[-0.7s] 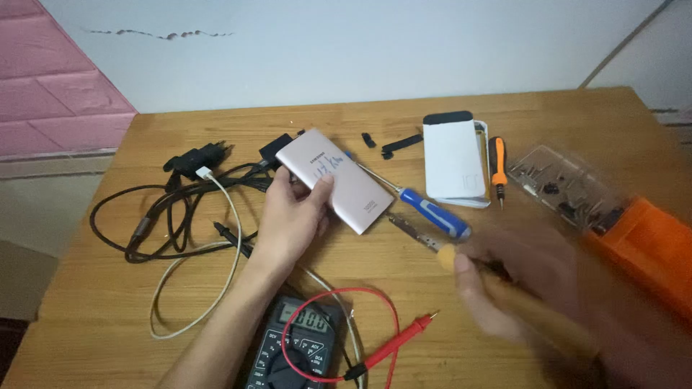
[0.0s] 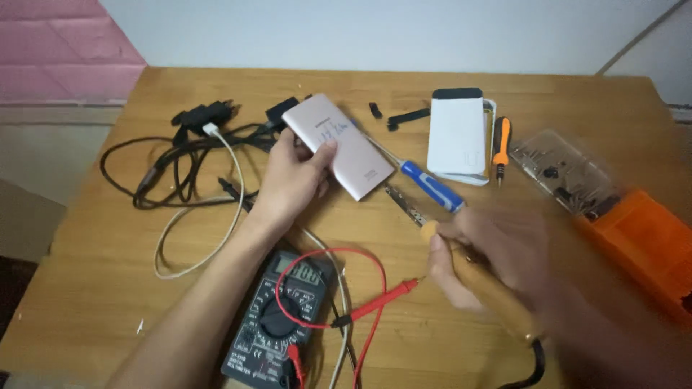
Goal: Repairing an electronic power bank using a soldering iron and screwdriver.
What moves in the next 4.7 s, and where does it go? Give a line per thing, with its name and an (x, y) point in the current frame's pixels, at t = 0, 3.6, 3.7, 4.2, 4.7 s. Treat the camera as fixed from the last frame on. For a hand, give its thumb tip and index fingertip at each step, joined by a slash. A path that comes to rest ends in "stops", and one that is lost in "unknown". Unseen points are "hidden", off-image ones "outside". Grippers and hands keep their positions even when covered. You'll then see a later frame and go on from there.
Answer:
pink power bank: (337, 147) (331, 144) (328, 139) (328, 148) (327, 167)
wooden-handled soldering iron: (435, 232) (440, 286) (440, 286) (440, 286) (460, 270)
left hand: (328, 147)/(321, 137) (325, 142)/(307, 139) (323, 141)/(305, 136) (320, 146)/(305, 131) (313, 134)/(311, 126)

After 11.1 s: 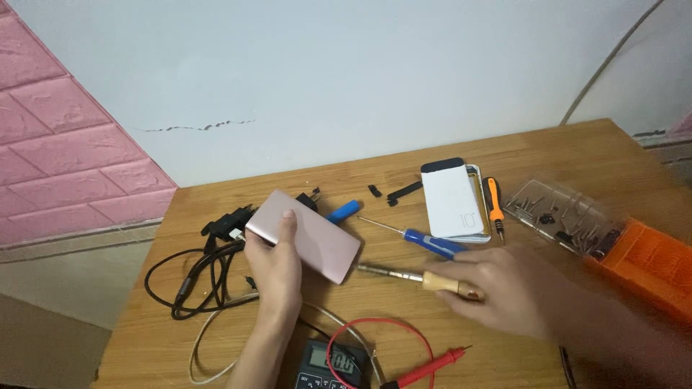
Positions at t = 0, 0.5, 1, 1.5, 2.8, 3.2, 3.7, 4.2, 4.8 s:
right hand: (451, 297)/(426, 267) (451, 293)/(426, 267) (451, 298)/(423, 270) (450, 295)/(425, 267) (457, 282)/(437, 257) (455, 282)/(434, 260) (453, 284)/(433, 263) (452, 285)/(433, 262) (456, 287)/(436, 268)

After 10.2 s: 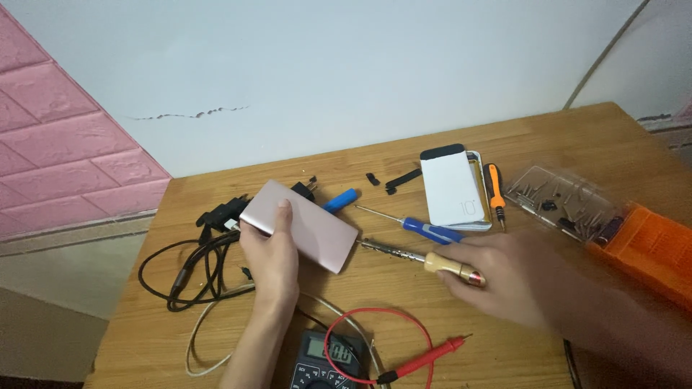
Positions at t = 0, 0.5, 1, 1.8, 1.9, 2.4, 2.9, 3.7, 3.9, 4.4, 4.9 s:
wooden-handled soldering iron: (435, 263) (434, 264) (434, 266) (433, 268) (432, 268) (433, 264) (436, 258) (430, 276) (431, 274) (436, 262) (436, 258)
right hand: (452, 274)/(435, 253) (453, 277)/(434, 258) (452, 279)/(435, 260) (449, 281)/(433, 261) (448, 281)/(429, 260) (450, 274)/(434, 255) (454, 274)/(438, 251) (449, 287)/(429, 266) (451, 285)/(429, 264) (453, 273)/(437, 253) (454, 271)/(440, 247)

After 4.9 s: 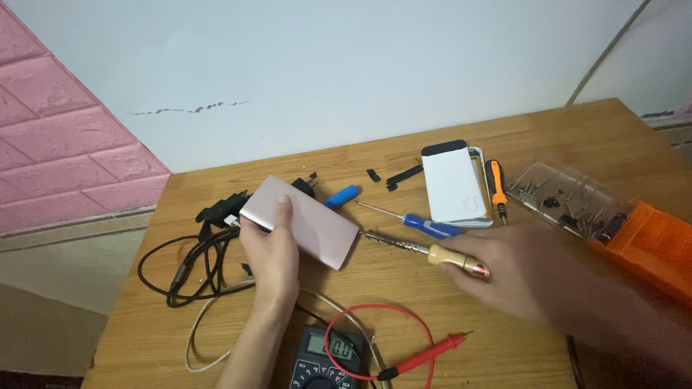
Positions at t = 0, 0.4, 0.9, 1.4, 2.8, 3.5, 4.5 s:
wooden-handled soldering iron: (438, 255) (434, 266) (432, 277) (432, 276) (437, 262) (434, 269) (435, 269)
right hand: (456, 268)/(442, 245) (452, 278)/(433, 257) (450, 292)/(431, 268) (451, 289)/(431, 266) (453, 274)/(437, 254) (453, 279)/(434, 259) (453, 283)/(434, 265)

